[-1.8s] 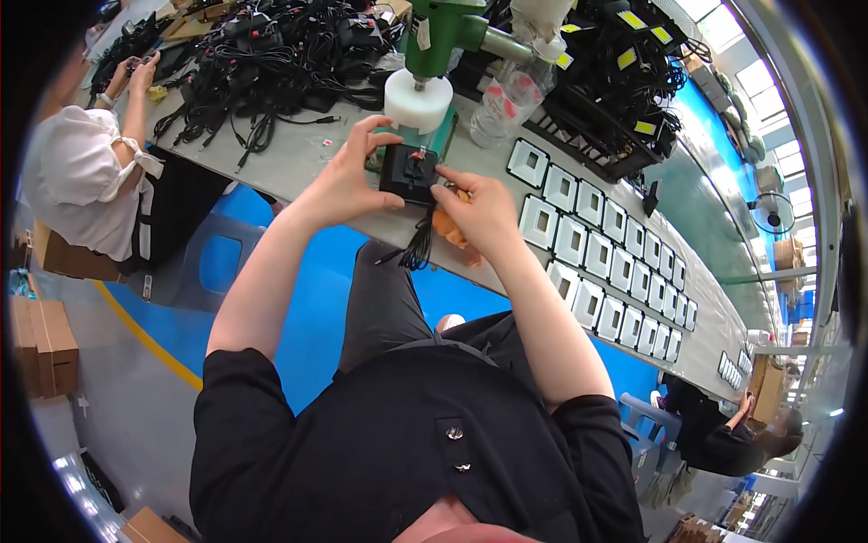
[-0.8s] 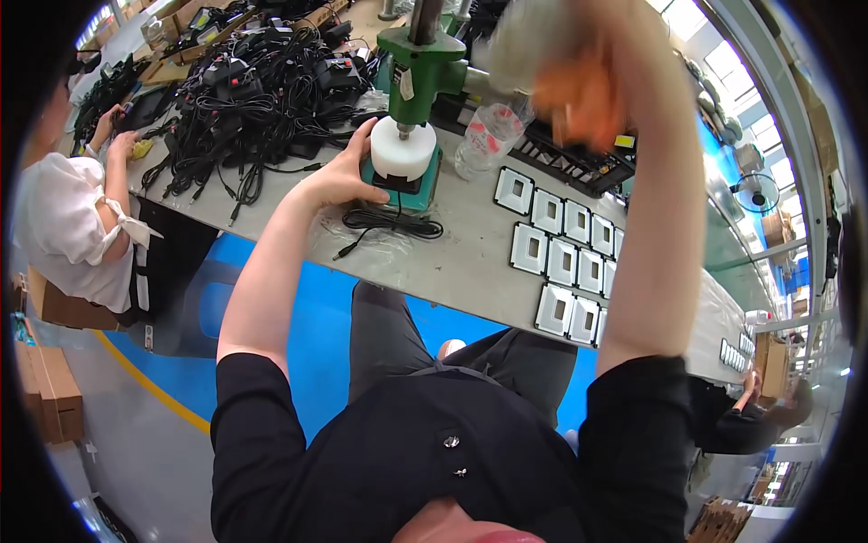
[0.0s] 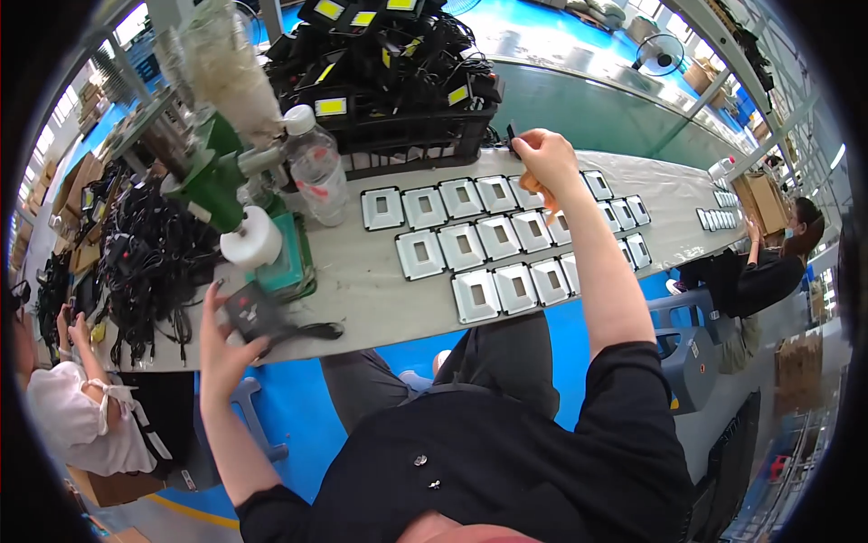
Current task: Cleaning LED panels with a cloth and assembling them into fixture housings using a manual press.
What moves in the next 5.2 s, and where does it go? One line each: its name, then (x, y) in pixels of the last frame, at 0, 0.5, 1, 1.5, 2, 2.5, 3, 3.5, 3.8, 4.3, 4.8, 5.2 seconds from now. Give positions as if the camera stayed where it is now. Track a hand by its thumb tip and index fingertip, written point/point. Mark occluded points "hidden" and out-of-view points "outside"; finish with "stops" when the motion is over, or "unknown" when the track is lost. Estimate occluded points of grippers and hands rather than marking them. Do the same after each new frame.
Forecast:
orange cloth: (540, 190) (536, 215) (527, 264) (497, 380) (421, 356) (386, 368) (467, 407) (446, 367) (434, 344) (421, 317) (397, 296) (386, 292)
black LED floodlight with cable: (255, 314) (86, 259) hidden hidden hidden hidden hidden hidden hidden hidden hidden hidden
black LED floodlight with cable: (514, 138) (510, 129) (516, 120) (392, 378) (368, 365) (372, 365) (389, 374) (527, 385) (579, 318) (387, 328) (352, 314) (350, 313)
silver reflector cover panel: (420, 252) (420, 252) (420, 252) (420, 252) (420, 252) (420, 252) (420, 252) (420, 252) (414, 256) (355, 309) (345, 315) (345, 316)
left hand: (256, 342)/(212, 281) (88, 251)/(61, 257) (469, 312)/(386, 190) (451, 428)/(334, 299) (420, 394)/(310, 318) (415, 386)/(320, 324) (431, 413)/(339, 339) (483, 441)/(445, 320) (414, 286)/(407, 243) (355, 336)/(343, 295) (364, 338)/(314, 275) (364, 335)/(318, 278)
right hand: (508, 139)/(513, 137) (510, 136)/(518, 142) (529, 180)/(540, 170) (498, 349)/(491, 350) (435, 375)/(401, 371) (419, 376)/(389, 375) (484, 396)/(463, 389) (526, 397)/(507, 372) (588, 341)/(584, 339) (432, 318)/(460, 314) (380, 294)/(391, 291) (371, 291)/(381, 288)

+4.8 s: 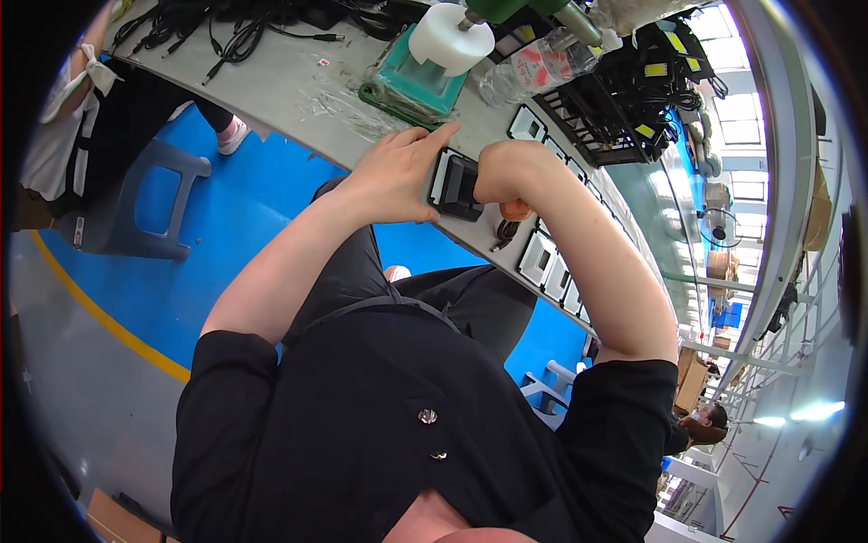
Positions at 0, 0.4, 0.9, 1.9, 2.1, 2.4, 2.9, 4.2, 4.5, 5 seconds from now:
orange cloth: (514, 209) (510, 198) (505, 192) (482, 189) (482, 202) (485, 246) (446, 183) (476, 143) (686, 53) (684, 99)
black LED floodlight with cable: (460, 185) (457, 183) (454, 184) (456, 185) (459, 183) (444, 175) (412, 127) (411, 80) (418, 74) (388, 65)
plastic-wrapped press lever: (627, 14) (627, 14) (627, 14) (627, 14) (627, 14) (627, 14) (627, 14) (627, 14) (660, 14) (626, 72)
left hand: (430, 211)/(455, 123) (430, 208)/(450, 128) (432, 209)/(452, 138) (436, 211)/(455, 159) (442, 212)/(454, 156) (418, 199)/(440, 143) (378, 145)/(392, 84) (393, 86)/(394, 25) (400, 89)/(424, 15) (386, 87)/(423, 17)
right hand: (499, 193)/(514, 201) (496, 184)/(509, 191) (494, 182)/(499, 182) (469, 210)/(477, 174) (467, 210)/(482, 173) (479, 218)/(474, 196) (421, 148)/(431, 120) (483, 97)/(514, 76) unknown

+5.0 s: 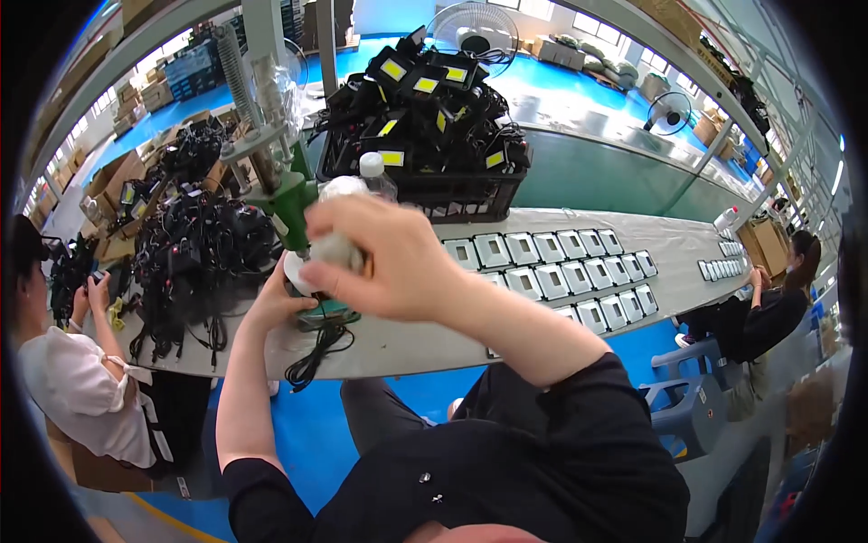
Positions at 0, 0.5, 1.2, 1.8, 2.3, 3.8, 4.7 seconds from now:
orange cloth: (469, 115) (513, 113) (533, 117) (570, 158) (529, 211) (465, 338) (560, 347)
black LED floodlight with cable: (306, 289) (297, 321) (175, 231) hidden hidden hidden hidden
black LED floodlight with cable: (426, 86) (426, 86) (426, 86) (459, 153) (437, 15) (477, 344) (484, 338)
black LED floodlight with cable: (456, 75) (457, 72) (480, 80) (485, 82) (485, 82) hidden hidden
plastic-wrapped press lever: (339, 231) (327, 97) (327, 97) (327, 97) (327, 97) hidden hidden
left hand: (316, 304)/(299, 241) (296, 352)/(259, 280) (177, 234)/(154, 217) (447, 180)/(467, 120) (497, 33)/(455, 5) (483, 373)/(442, 289) (477, 375)/(423, 293)
right hand: (321, 250)/(329, 216) (478, 60)/(492, 65) (499, 76)/(509, 83) (541, 103)/(543, 106) (504, 171)/(522, 136) (484, 342)/(467, 325) (552, 306)/(534, 312)

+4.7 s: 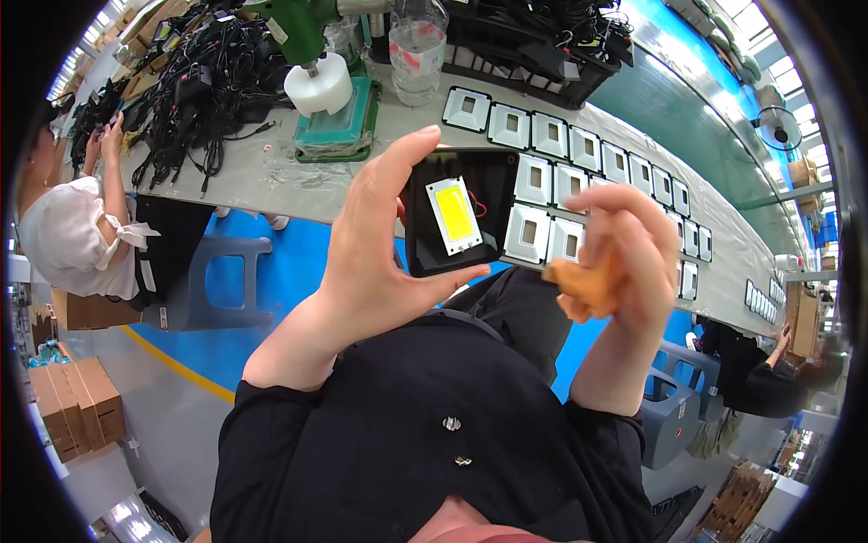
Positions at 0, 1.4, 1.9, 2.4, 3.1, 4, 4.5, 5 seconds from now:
orange cloth: (586, 282) (471, 269) (485, 240) (476, 251) (460, 274) (422, 264) (466, 274) (461, 277)
black LED floodlight with cable: (458, 212) (413, 186) (426, 202) (423, 200) (428, 216) (383, 210) (412, 221) (432, 222)
left hand: (467, 270)/(422, 133) (338, 177)/(378, 137) (376, 229)/(388, 147) (365, 248)/(367, 146) (387, 275)/(369, 158) (377, 218)/(362, 155) (408, 232)/(398, 180) (420, 222)/(397, 189)
right hand: (598, 220)/(570, 218) (456, 228)/(462, 213) (439, 218)/(443, 190) (426, 239)/(434, 179) (426, 250)/(414, 199) (400, 254)/(384, 205) (441, 223)/(430, 202) (439, 221)/(433, 173)

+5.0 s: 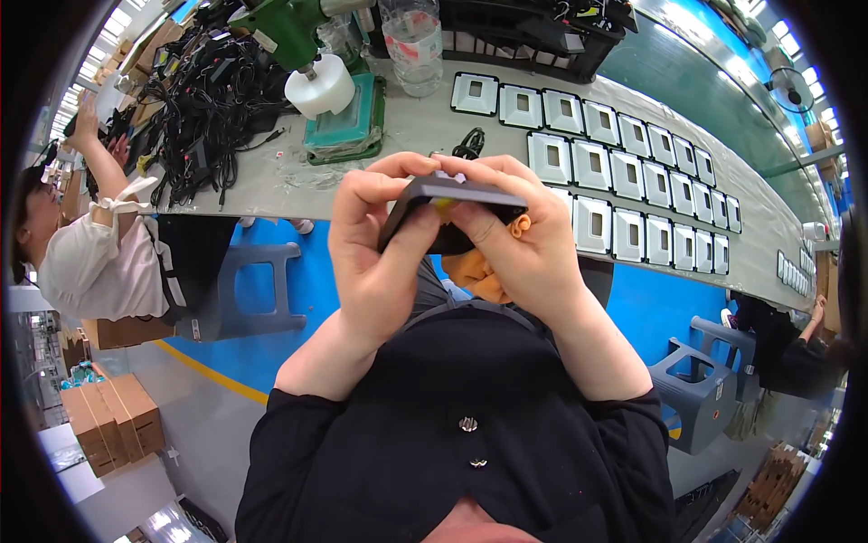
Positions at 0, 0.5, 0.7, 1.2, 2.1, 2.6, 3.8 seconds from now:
orange cloth: (477, 269) (485, 267) (485, 275) (546, 245) (525, 289) (626, 338) (606, 292)
black LED floodlight with cable: (450, 213) (464, 214) (466, 224) (442, 189) (467, 215) (604, 284) (570, 255)
silver reflector cover panel: hidden hidden hidden hidden (547, 213) (547, 213) (487, 208)
left hand: (430, 215)/(402, 183) (446, 218)/(449, 173) (475, 227)/(451, 179) (459, 249)/(416, 149) (392, 198)/(472, 215) (538, 364)/(556, 280) (478, 239)/(484, 175)
right hand: (451, 212)/(439, 163) (451, 202)/(444, 151) (462, 208)/(449, 155) (535, 222)/(546, 181) (487, 300)/(528, 259) (600, 314)/(616, 293) (584, 264)/(605, 278)

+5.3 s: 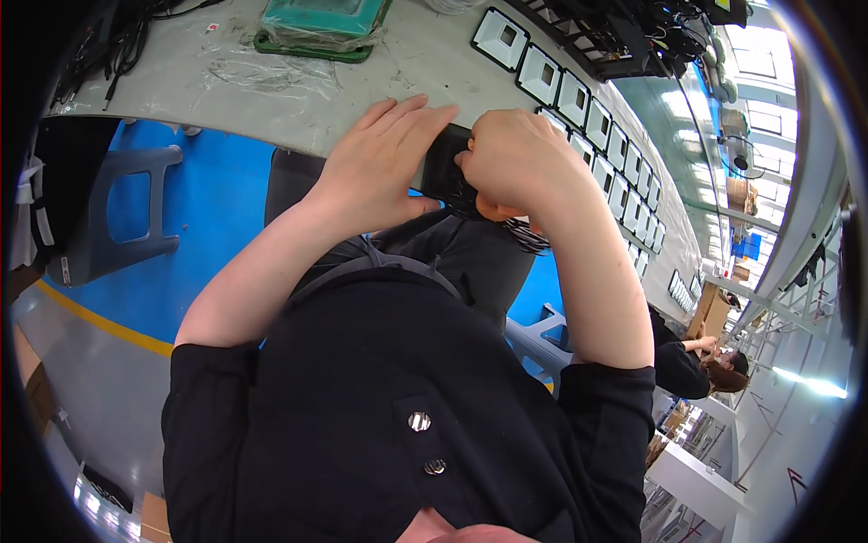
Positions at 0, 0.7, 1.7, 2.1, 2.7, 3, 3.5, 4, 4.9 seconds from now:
orange cloth: (496, 208) (500, 220) outside (621, 98) (712, 151) (663, 119) (705, 122) (796, 200) (459, 142)
black LED floodlight with cable: (445, 163) (432, 143) (328, 17) (293, 15) (238, 43) hidden hidden hidden hidden
black LED floodlight with cable: hidden hidden hidden (667, 55) (667, 55) (667, 55) (737, 61) hidden outside
black LED floodlight with cable: hidden hidden hidden hidden (689, 52) (689, 52) (689, 52) (791, 236) (409, 114)
left hand: (432, 195)/(457, 109) (399, 171)/(429, 98) (297, 30)/outside (305, 21)/outside (219, 82)/outside unknown
right hand: (477, 159)/(504, 182) (477, 178)/(479, 130) unknown

